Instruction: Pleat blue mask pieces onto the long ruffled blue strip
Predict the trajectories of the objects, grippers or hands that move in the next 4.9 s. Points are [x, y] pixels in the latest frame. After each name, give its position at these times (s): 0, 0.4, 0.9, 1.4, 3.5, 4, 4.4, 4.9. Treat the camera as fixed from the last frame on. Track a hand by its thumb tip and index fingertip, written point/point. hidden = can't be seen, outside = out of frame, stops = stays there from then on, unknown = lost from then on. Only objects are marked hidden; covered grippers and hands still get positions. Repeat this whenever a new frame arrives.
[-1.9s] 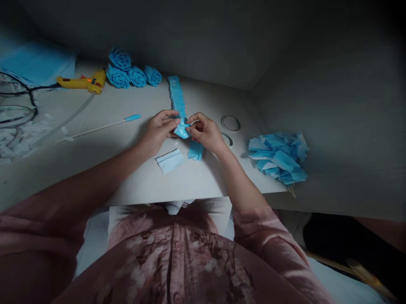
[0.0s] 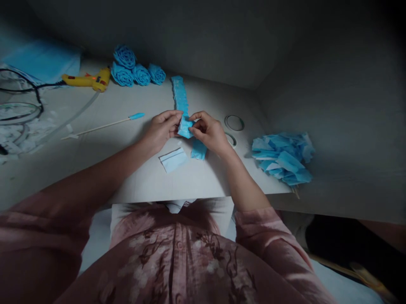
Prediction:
long ruffled blue strip: [182, 104] [182, 103] [182, 103] [184, 103] [182, 95] stops
tiny white paper scrap: hidden hidden hidden hidden [179, 143] [179, 143] [179, 143] [176, 132]
left hand: [184, 116]/[182, 114] [182, 122]/[180, 113] [183, 123]/[182, 112] [183, 123]/[182, 109] [180, 70]/[174, 65] [178, 99]/[178, 99] [175, 118]/[174, 122] [174, 133]/[176, 132]
right hand: [190, 130]/[189, 122] [192, 118]/[193, 120] [183, 120]/[191, 132] [181, 121]/[195, 132] [187, 119]/[184, 114] [208, 131]/[207, 137] [196, 139]/[190, 136] [181, 140]/[178, 140]

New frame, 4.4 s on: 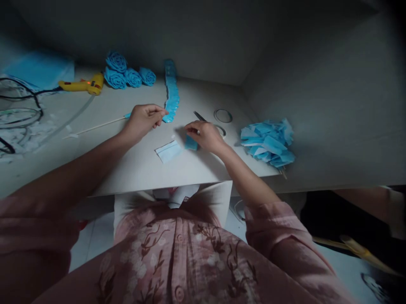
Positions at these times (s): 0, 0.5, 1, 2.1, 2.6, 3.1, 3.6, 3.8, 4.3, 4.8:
small blue mask piece: [191, 144] [191, 144] [191, 144] [191, 144] [191, 144] [189, 137] [181, 121] [178, 114] [172, 113] [197, 107]
tiny white paper scrap: [173, 137] [169, 127] [164, 123] hidden hidden hidden hidden hidden hidden hidden
left hand: [167, 113]/[167, 117] [168, 128]/[169, 127] [164, 124]/[163, 124] [75, 132]/[73, 137] unknown
right hand: [188, 132]/[183, 130] [175, 134]/[173, 136] [161, 123]/[166, 126] [187, 129]/[184, 131] [198, 130]/[195, 131] [189, 133]/[189, 131] [183, 115]/[182, 105] [191, 101]/[185, 101] [181, 115]/[179, 107] [196, 108]/[194, 111]

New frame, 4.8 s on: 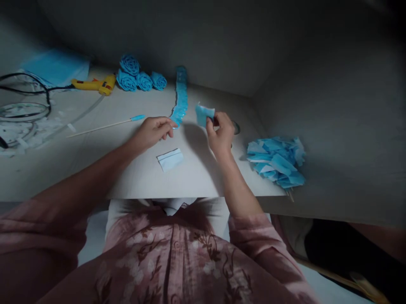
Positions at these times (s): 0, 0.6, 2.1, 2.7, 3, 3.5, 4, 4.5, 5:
small blue mask piece: [205, 116] [193, 131] hidden [191, 129] [190, 125] [175, 128] [175, 124] stops
pale blue-white mask rectangle: [170, 159] [170, 159] [176, 139] [172, 153] stops
left hand: [174, 127]/[176, 130] [177, 145]/[173, 146] [178, 131]/[177, 129] [177, 133]/[172, 142] [179, 128]/[179, 136] [175, 118]/[182, 126] [172, 123]/[175, 108] [174, 123]/[176, 109] [178, 131]/[177, 110]
right hand: [204, 117]/[201, 119] [200, 118]/[195, 111] [189, 120]/[187, 129] [194, 136]/[192, 135] [194, 128]/[192, 129] [182, 133]/[179, 133] [188, 131]/[184, 124] [182, 127]/[185, 132] [182, 127]/[185, 129]

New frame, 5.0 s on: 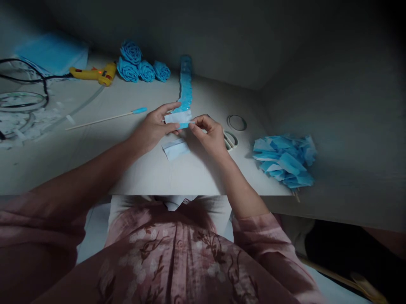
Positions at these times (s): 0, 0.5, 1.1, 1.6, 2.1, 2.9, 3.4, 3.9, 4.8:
small blue mask piece: [179, 119] [184, 122] [185, 117] [185, 115] [180, 114] [177, 114] [181, 115] [187, 121] [184, 131]
left hand: [182, 126]/[181, 104] [183, 127]/[176, 91] [183, 121]/[180, 129] [186, 120]/[181, 128] [182, 118]/[176, 124] [180, 122]/[175, 129] [182, 124]/[176, 128] [184, 124]/[179, 129] [187, 125]/[179, 132]
right hand: [187, 122]/[190, 124] [184, 129]/[183, 113] [186, 126]/[185, 114] [184, 126]/[185, 113] [189, 128]/[183, 106] [184, 119]/[186, 123] [185, 119]/[185, 107] [180, 124]/[184, 123] [185, 124]/[184, 126]

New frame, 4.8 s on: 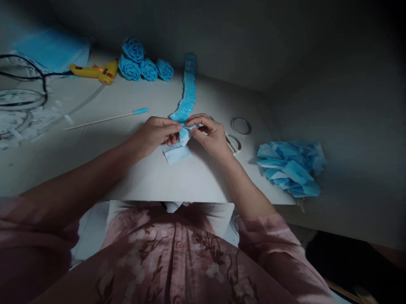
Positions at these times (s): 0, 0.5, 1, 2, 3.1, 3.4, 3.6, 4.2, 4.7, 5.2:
small blue mask piece: [185, 134] [183, 133] [183, 132] [188, 130] [184, 118] [185, 120] [185, 120] [185, 127] [185, 133] [186, 131]
left hand: [188, 128]/[180, 135] [186, 125]/[180, 132] [184, 125]/[178, 131] [188, 129]/[180, 136] [185, 123]/[176, 131] [185, 126]/[177, 133] [186, 127]/[178, 134] [186, 134]/[177, 137] [189, 136]/[180, 137] [190, 132]/[181, 135]
right hand: [187, 128]/[186, 129] [187, 126]/[183, 126] [182, 128]/[187, 136] [182, 127]/[195, 136] [185, 126]/[187, 128] [185, 125]/[187, 117] [184, 125]/[185, 111] [184, 127]/[182, 123] [186, 128]/[183, 130] [190, 128]/[178, 127]

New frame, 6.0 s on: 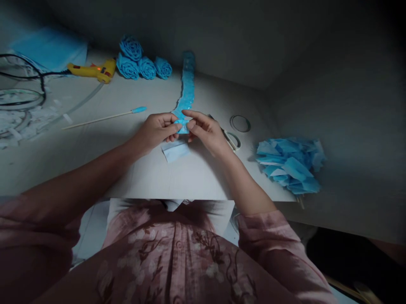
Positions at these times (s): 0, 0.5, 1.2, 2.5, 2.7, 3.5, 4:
right hand: [186, 122]/[178, 113] [186, 124]/[180, 111] [187, 123]/[180, 110] [187, 126]/[179, 127] [187, 126]/[178, 127] [184, 124]/[181, 107] [182, 125]/[180, 106]

